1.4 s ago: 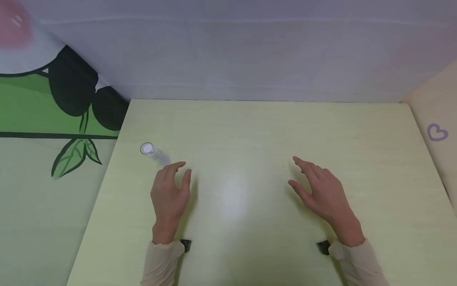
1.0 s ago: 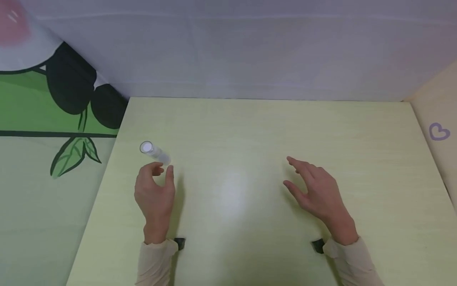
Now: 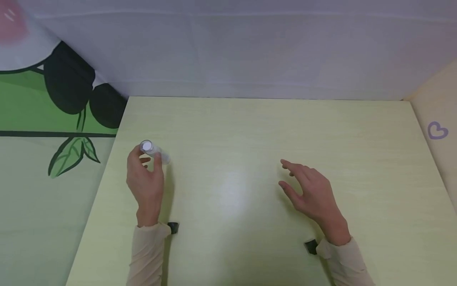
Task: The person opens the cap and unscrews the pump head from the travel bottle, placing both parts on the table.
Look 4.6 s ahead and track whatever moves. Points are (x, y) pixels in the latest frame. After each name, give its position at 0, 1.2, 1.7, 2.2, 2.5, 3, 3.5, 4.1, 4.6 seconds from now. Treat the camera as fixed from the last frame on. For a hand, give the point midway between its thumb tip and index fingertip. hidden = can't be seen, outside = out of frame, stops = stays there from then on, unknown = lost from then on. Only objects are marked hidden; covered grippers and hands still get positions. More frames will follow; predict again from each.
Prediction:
clear travel bottle: (161, 154) (183, 157) (206, 160) (225, 169) (240, 176) (255, 185) stops
clear plastic cap: (148, 147) (166, 151) (188, 155) (206, 167) (220, 173) (233, 181) (237, 184) stops
white pump head: (149, 147) (169, 152) (192, 156) (209, 167) (223, 173) (235, 182) (240, 184) stops
left hand: (145, 150) (165, 153) (185, 157) (202, 167) (215, 173) (227, 179) (232, 181) (242, 186) (238, 185)
right hand: (275, 174) (267, 177) (261, 177) (255, 181) (251, 182) (247, 185) (248, 187) (251, 187) (252, 187)

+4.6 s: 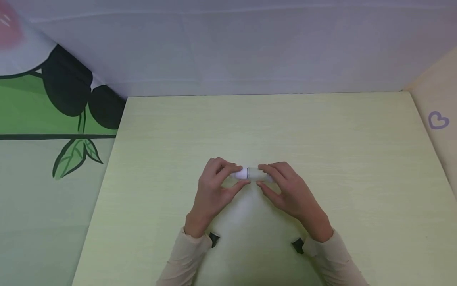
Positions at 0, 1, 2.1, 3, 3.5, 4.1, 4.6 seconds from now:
clear travel bottle: (258, 174) (264, 175) (270, 169) (272, 171) stops
clear plastic cap: (238, 172) (235, 173) (228, 159) (218, 154) (218, 154) (217, 154) (212, 155)
white pump head: (241, 173) (244, 172) (253, 167) (255, 169) stops
left hand: (239, 176) (236, 175) (226, 162) (216, 153) (213, 155) (212, 156) (215, 153)
right hand: (253, 177) (256, 178) (263, 172) (263, 174) stops

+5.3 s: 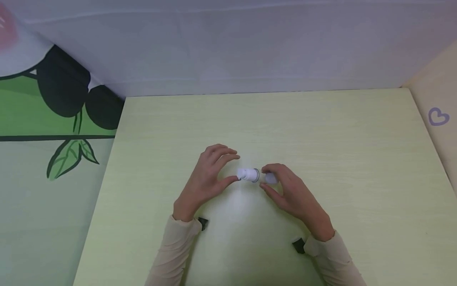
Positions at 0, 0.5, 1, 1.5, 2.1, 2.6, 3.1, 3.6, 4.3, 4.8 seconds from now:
clear travel bottle: (266, 176) (264, 179) (259, 187) (258, 190) (258, 191) (262, 187) (263, 184) (268, 179) (267, 184) (264, 191)
white pump head: (248, 175) (245, 177) (240, 185) (239, 189) (239, 189) (243, 185) (244, 182) (250, 176) (251, 183) (247, 190)
left hand: (233, 168) (241, 181) (239, 188) (238, 189) (238, 196) (243, 187) (245, 184) (249, 178) (251, 184) (241, 190)
right hand: (256, 180) (254, 182) (247, 189) (246, 191) (245, 191) (248, 187) (250, 185) (254, 181) (253, 184) (249, 191)

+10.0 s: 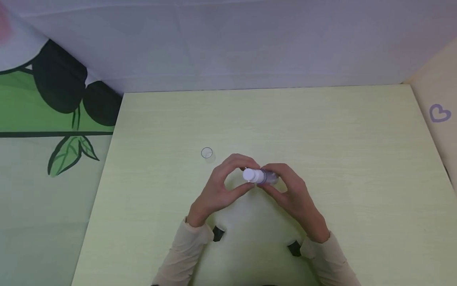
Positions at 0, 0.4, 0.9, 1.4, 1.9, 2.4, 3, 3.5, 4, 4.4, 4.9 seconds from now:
clear travel bottle: (269, 177) (271, 177) (271, 173) (273, 173) (274, 173) (276, 177) (278, 168) (274, 161) (273, 153) stops
white pump head: (253, 176) (255, 174) (254, 167) (252, 158) (245, 154) (244, 159) (244, 153) (243, 154) (236, 155) stops
left hand: (249, 178) (251, 177) (249, 170) (246, 160) (237, 155) (234, 157) (234, 152) (232, 150) (226, 154) (217, 157) (215, 156)
right hand: (255, 178) (258, 179) (261, 175) (264, 175) (265, 174) (265, 177) (269, 169) (267, 162) (262, 153) stops

